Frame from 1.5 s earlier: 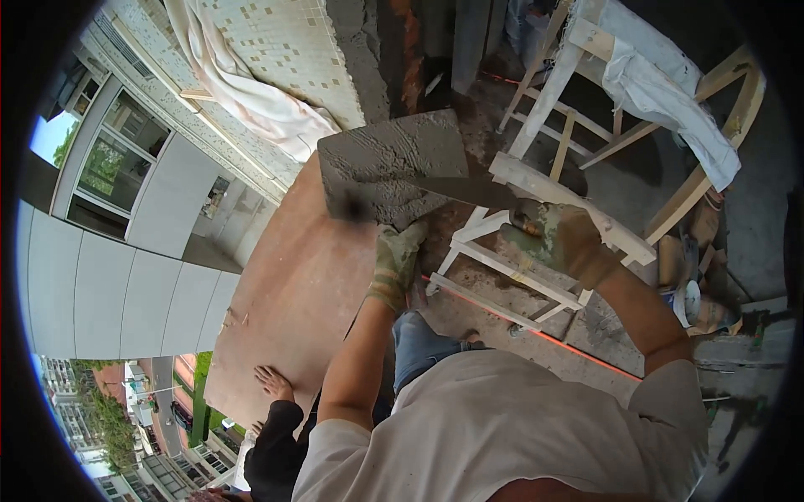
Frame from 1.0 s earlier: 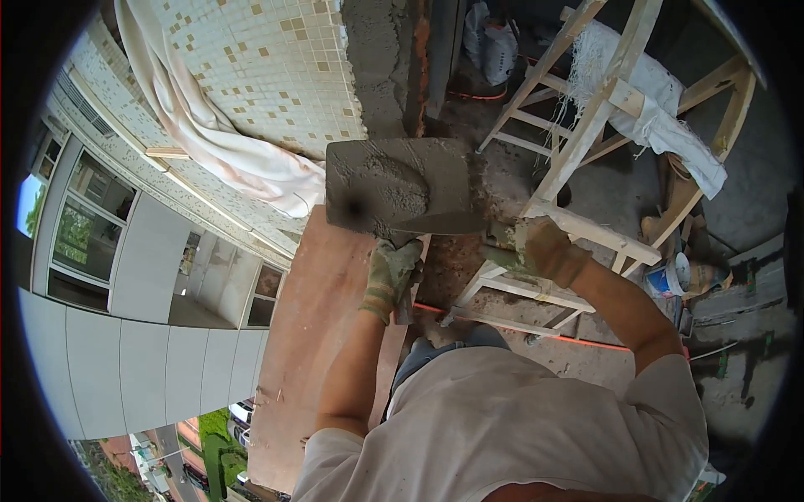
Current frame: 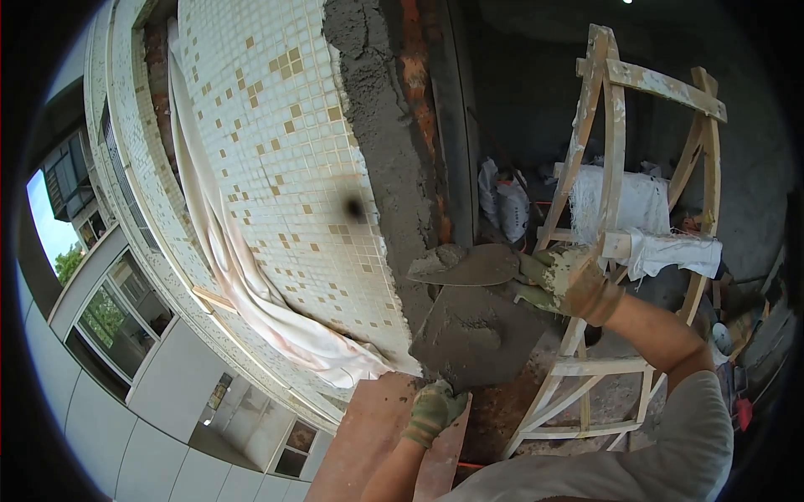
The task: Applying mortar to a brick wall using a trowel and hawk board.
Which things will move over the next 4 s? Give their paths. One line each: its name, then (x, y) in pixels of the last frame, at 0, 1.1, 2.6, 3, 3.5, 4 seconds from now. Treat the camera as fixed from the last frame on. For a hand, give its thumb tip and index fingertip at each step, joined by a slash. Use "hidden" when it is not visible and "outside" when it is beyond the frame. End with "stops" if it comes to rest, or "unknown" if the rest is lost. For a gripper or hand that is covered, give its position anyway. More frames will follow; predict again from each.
rectangular hawk board with handle: (477, 336) (408, 352) (391, 320) (399, 282) (438, 330) (404, 334)
pointed trowel with wooden handle: (477, 266) (341, 70) (412, 132) (430, 280) (382, 99) (362, 80)
left hand: (468, 392)/(459, 387) (437, 397)/(440, 395) (420, 367)/(421, 368) (416, 346)/(416, 347) (452, 383)/(448, 390) (426, 385)/(428, 382)
right hand: (535, 291)/(514, 277) (375, 65)/(400, 84) (448, 182)/(450, 165) (492, 311)/(480, 295) (413, 120)/(425, 127) (400, 71)/(398, 101)

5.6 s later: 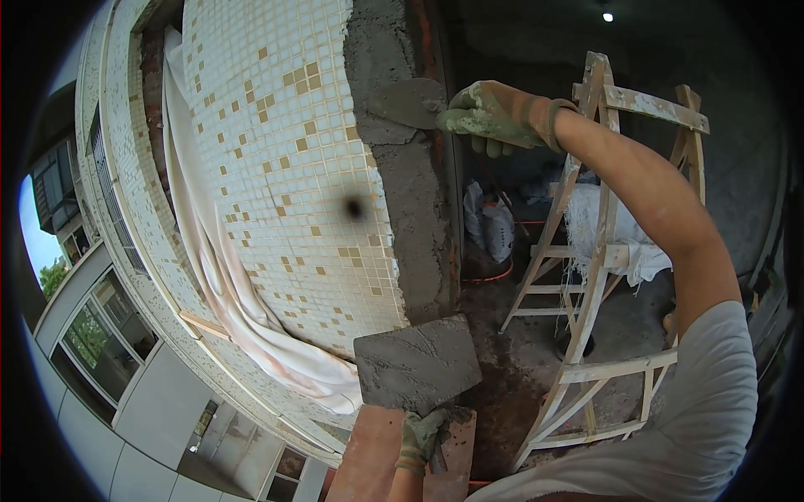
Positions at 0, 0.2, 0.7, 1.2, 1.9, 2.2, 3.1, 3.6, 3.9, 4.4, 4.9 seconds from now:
rectangular hawk board with handle: (417, 364) (425, 360) (420, 360) (414, 364) (422, 362) (410, 365) (418, 376) (491, 403) (527, 417) (569, 405) (662, 399)
pointed trowel with wooden handle: (412, 103) (421, 57) outside (423, 21) (424, 76) outside (484, 170) (575, 365) (604, 415) (591, 432) (685, 426)
left hand: (443, 410)/(443, 412) (449, 408)/(448, 409) (440, 409)/(438, 409) (441, 411)/(439, 410) (447, 408)/(445, 410) (438, 410)/(436, 412) (447, 420)/(445, 422) (509, 443)/(508, 446) (548, 454)/(552, 454) (590, 442)/(589, 436) (666, 421)/(664, 421)
right hand: (444, 118)/(455, 127) (452, 74)/(463, 81) (449, 13)/(457, 31) (459, 8)/(454, 35) (461, 97)/(471, 103) (436, 11)/(449, 25) (522, 224)/(498, 235) (588, 397)/(580, 396) (619, 436)/(615, 434) (606, 455)/(601, 446) (688, 440)/(686, 443)

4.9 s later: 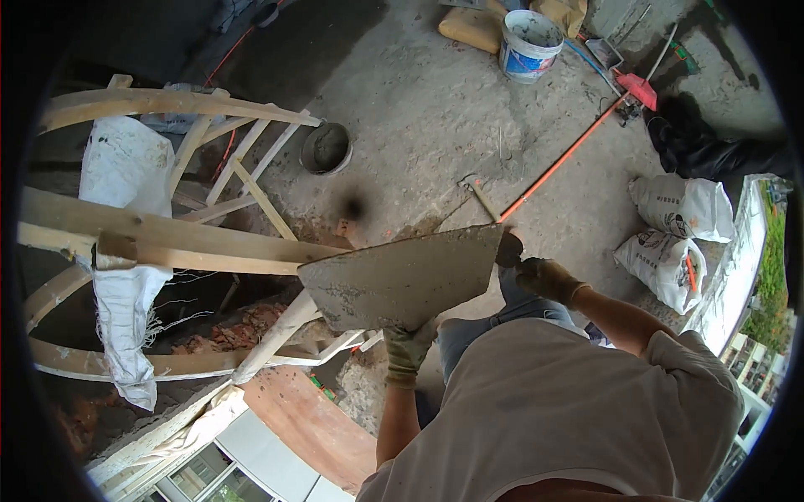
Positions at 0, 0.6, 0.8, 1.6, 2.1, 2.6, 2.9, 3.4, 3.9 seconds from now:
rectangular hawk board with handle: (402, 277) (390, 185) (382, 185) (409, 168) (402, 165) (417, 154) (414, 153) stops
pointed trowel with wooden handle: (509, 248) (496, 135) (459, 118) (423, 120) (409, 122) (437, 118) (427, 108) (438, 128) (437, 123)
black mortar bucket: (325, 147) (325, 147) (325, 147) (364, 134) (388, 128) (417, 121) stops
left hand: (427, 317)/(425, 316) (433, 189)/(437, 192) (412, 180)/(416, 184) (424, 154)/(429, 153) (418, 151)/(423, 151) (433, 145)/(440, 145) (432, 145)/(438, 145) (429, 148)/(435, 148) (426, 147)/(432, 148)
right hand: (523, 280)/(525, 278) (524, 150)/(526, 154) (486, 126)/(493, 129) (355, 128)/(357, 127) (423, 116)/(424, 116) (448, 118)/(446, 117) (447, 114)/(448, 112) (455, 124)/(447, 123) (447, 103)/(447, 108)

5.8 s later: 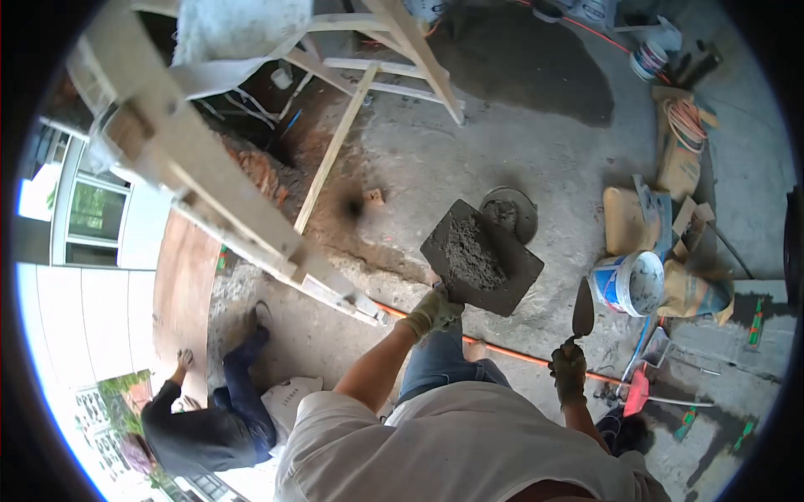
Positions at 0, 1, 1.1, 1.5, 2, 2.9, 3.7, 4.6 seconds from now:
rectangular hawk board with handle: (480, 257) (265, 391) (248, 388) (193, 329) (159, 242) (136, 186) (126, 170) (129, 161)
pointed trowel with wooden handle: (583, 311) (334, 336) (288, 343) (200, 304) (151, 242) (154, 194) (78, 132) hidden
left hand: (464, 307)/(461, 303) (291, 424)/(295, 421) (274, 418)/(279, 418) (217, 359)/(219, 361) (176, 271)/(180, 274) (140, 218)/(144, 217) (131, 203)/(136, 203) (135, 195)/(138, 195)
right hand: (558, 352)/(562, 354) (353, 375)/(361, 371) (307, 379)/(315, 373) (220, 341)/(225, 332) (158, 274)/(166, 270) (164, 200)/(160, 185) (87, 157)/(91, 144) unknown

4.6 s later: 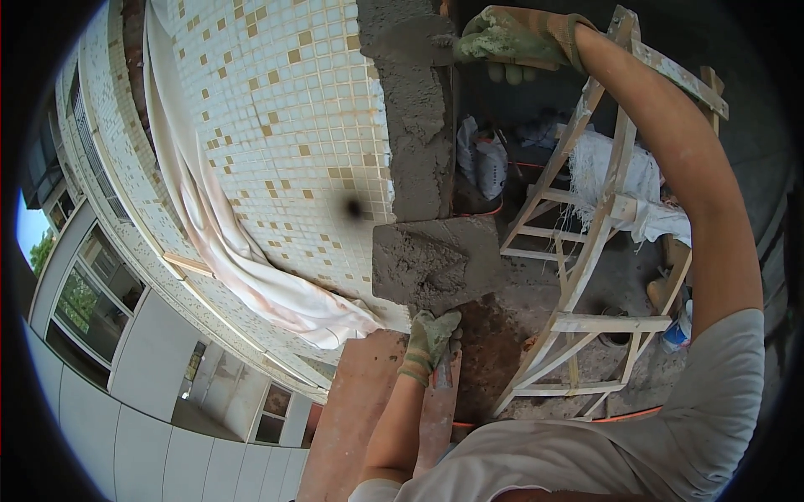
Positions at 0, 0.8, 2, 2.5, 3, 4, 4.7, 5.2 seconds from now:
rectangular hawk board with handle: (436, 264) (429, 270) (417, 290) (407, 303) (419, 307) stops
pointed trowel with wooden handle: (420, 41) (449, 36) (480, 104) (460, 121) (430, 155) (419, 153) (423, 59) (399, 64)
left hand: (457, 315)/(457, 318) (452, 323)/(450, 326) (444, 341)/(443, 340) (443, 350)/(438, 350) (447, 354)/(445, 353) (437, 362)/(436, 362) stops
right hand: (471, 44)/(470, 56) (493, 58)/(488, 65) (508, 141)/(493, 147) (487, 153)/(473, 168) (440, 205)/(429, 204) (439, 189)/(437, 198) (457, 72)/(466, 95) (458, 83)/(478, 77)

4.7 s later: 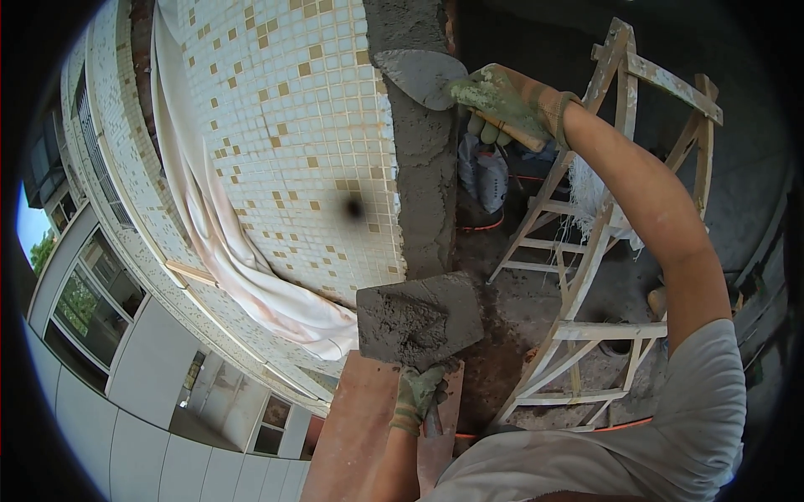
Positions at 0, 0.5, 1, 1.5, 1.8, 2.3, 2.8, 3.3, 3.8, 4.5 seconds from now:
rectangular hawk board with handle: (418, 319) (419, 315) (421, 316) (412, 290) (439, 314) (451, 320) (442, 309) (449, 309) (443, 289) (442, 286)
pointed trowel with wooden handle: (425, 78) (402, 82) (419, 48) (447, 322) (437, 290) (456, 298) (459, 287) (441, 181) (440, 168) (427, 95)
left hand: (442, 368)/(442, 368) (443, 365)/(443, 367) (441, 366)/(441, 367) (439, 343)/(437, 342) (462, 353)/(461, 354) (467, 362)/(466, 362) (456, 365)/(451, 366) (472, 360)/(470, 362) (465, 337)/(457, 345) (464, 334)/(457, 340)
right hand: (456, 90)/(464, 112) (457, 100)/(476, 94) (450, 52)/(464, 43) (493, 336)/(487, 317) (475, 328)/(474, 312) (495, 327)/(491, 309) (509, 307)/(506, 287) (462, 227)/(457, 226) (479, 202)/(467, 201) (466, 136)/(478, 140)

